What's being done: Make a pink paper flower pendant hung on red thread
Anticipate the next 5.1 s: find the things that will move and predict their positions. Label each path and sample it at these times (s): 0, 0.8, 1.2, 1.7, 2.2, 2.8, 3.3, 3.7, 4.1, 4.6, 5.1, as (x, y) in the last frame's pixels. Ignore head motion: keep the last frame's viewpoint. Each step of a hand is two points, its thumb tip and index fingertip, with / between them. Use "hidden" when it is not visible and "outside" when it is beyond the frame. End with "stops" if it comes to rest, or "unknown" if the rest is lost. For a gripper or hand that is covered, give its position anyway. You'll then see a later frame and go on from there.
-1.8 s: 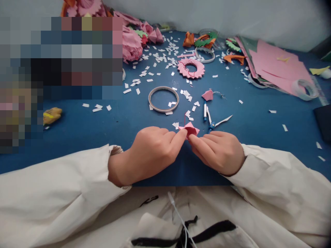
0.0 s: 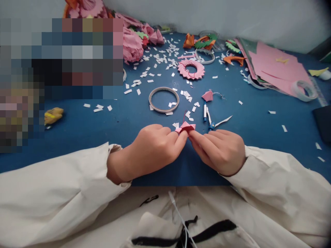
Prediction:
left hand: (183, 140)/(178, 140) (183, 140)/(183, 135) (184, 142)/(185, 135) (182, 142)/(188, 131) (184, 144)/(186, 137) (182, 143)/(182, 140) (182, 142)/(188, 135) (182, 142)/(183, 137) (183, 144)/(186, 137) (181, 141)/(184, 136) (181, 142)/(188, 133)

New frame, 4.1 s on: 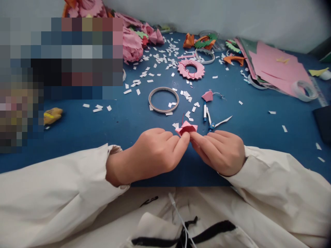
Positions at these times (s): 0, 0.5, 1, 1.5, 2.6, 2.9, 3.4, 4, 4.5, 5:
large pink paper flower with red thread: (187, 127) (186, 126) (191, 126) (193, 126) (191, 124) (191, 124) (191, 123) (191, 124) (191, 124) (195, 122)
left hand: (183, 145)/(185, 138) (181, 141)/(183, 136) (180, 142)/(188, 133) (180, 141)/(191, 130) (181, 141)/(189, 130) (182, 143)/(189, 131) (181, 142)/(188, 132) (179, 141)/(189, 131) (179, 141)/(190, 131) (186, 127)/(190, 123)
right hand: (194, 142)/(191, 134) (196, 140)/(190, 131) (195, 140)/(193, 133) (194, 140)/(193, 133) (190, 142)/(193, 130) (189, 143)/(193, 132) (189, 144)/(192, 130) (192, 139)/(190, 126) (193, 137)/(190, 125) (189, 137)/(189, 132)

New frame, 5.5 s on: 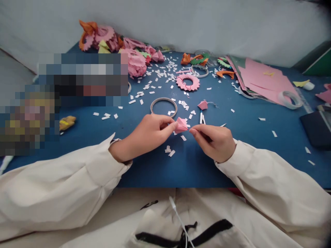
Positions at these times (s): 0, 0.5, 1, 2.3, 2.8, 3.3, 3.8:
large pink paper flower with red thread: (181, 125) (177, 143) (177, 151) (180, 157) stops
small pink paper flower: (203, 105) (203, 105) (203, 105) (197, 102) (182, 129) (183, 130) (175, 125)
left hand: (179, 125)/(177, 133) (187, 145)/(186, 146) (185, 138)/(179, 154) (177, 126)/(179, 120) (185, 134)/(186, 119) (184, 136)/(191, 124) (175, 126)/(179, 119)
right hand: (193, 132)/(191, 133) (189, 145)/(186, 141) (194, 125)/(192, 123) (196, 119)/(193, 106) (194, 136)/(182, 122) (191, 132)/(180, 127) (190, 138)/(180, 136)

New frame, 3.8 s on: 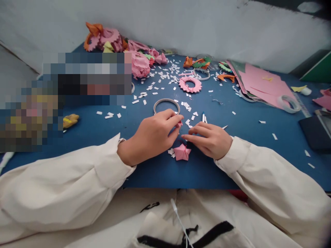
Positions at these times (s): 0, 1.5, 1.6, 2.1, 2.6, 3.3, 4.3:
small pink paper flower: (179, 125) (187, 139) (187, 139) (188, 140) (188, 139) (188, 139) (191, 140)
blue and silver drawing compass: (205, 119) (205, 119) (205, 119) (209, 132) (236, 101) (241, 134) (222, 147)
left hand: (179, 127)/(182, 120) (184, 142)/(196, 135) (184, 142)/(195, 136) (182, 143)/(196, 137) (181, 142)/(196, 137) (179, 143)/(194, 135) (183, 144)/(198, 140)
right hand: (193, 139)/(183, 137) (194, 142)/(189, 140) (195, 144)/(189, 141) (221, 139)/(218, 131) (228, 118)/(233, 120) (218, 152)/(213, 140) (208, 151)/(216, 159)

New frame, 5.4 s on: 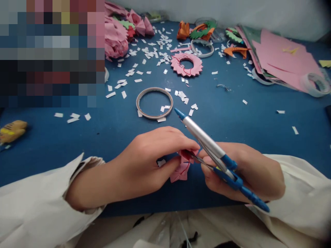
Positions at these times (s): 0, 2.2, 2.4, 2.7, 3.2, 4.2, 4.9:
large pink paper flower with red thread: (180, 172) (180, 172) (180, 172) (180, 172) (180, 172) (187, 174) (186, 151)
small pink paper flower: (188, 155) (190, 159) (191, 159) (192, 160) (196, 167) (197, 150) (189, 148)
blue and silver drawing compass: (220, 164) (222, 175) (274, 167) (221, 111) (210, 144) stops
left hand: (179, 155)/(198, 150) (186, 159)/(199, 156) (185, 157)/(200, 155) (186, 159)/(200, 159) (184, 163)/(205, 163) (186, 172)/(204, 170) (198, 158)/(203, 150)
right hand: (209, 164)/(213, 184) (203, 171)/(204, 186) (224, 176)/(241, 191) (220, 123)/(227, 131) (200, 160)/(190, 162) (205, 141)/(203, 142) (201, 153)/(204, 147)

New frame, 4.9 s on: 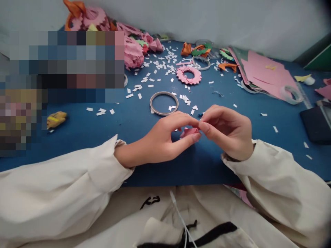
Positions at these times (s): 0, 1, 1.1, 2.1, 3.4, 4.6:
large pink paper flower with red thread: (189, 136) (189, 136) (189, 133) (182, 135) (176, 159) (176, 159)
small pink paper flower: (192, 132) (191, 128) (190, 126) (183, 129) (176, 148) (176, 148)
thin roll of double-sided tape: (164, 104) (164, 104) (164, 104) (164, 104) (164, 104) (182, 102)
left hand: (199, 136)/(202, 133) (194, 132)/(197, 134) (193, 132)/(196, 127) (174, 111)/(180, 108) (180, 137)/(172, 146) (173, 116)/(177, 116)
right hand: (201, 129)/(203, 125) (208, 98)/(208, 102) (198, 107)/(199, 109) (191, 116)/(192, 115) (177, 128)/(175, 129) (187, 117)/(188, 89)

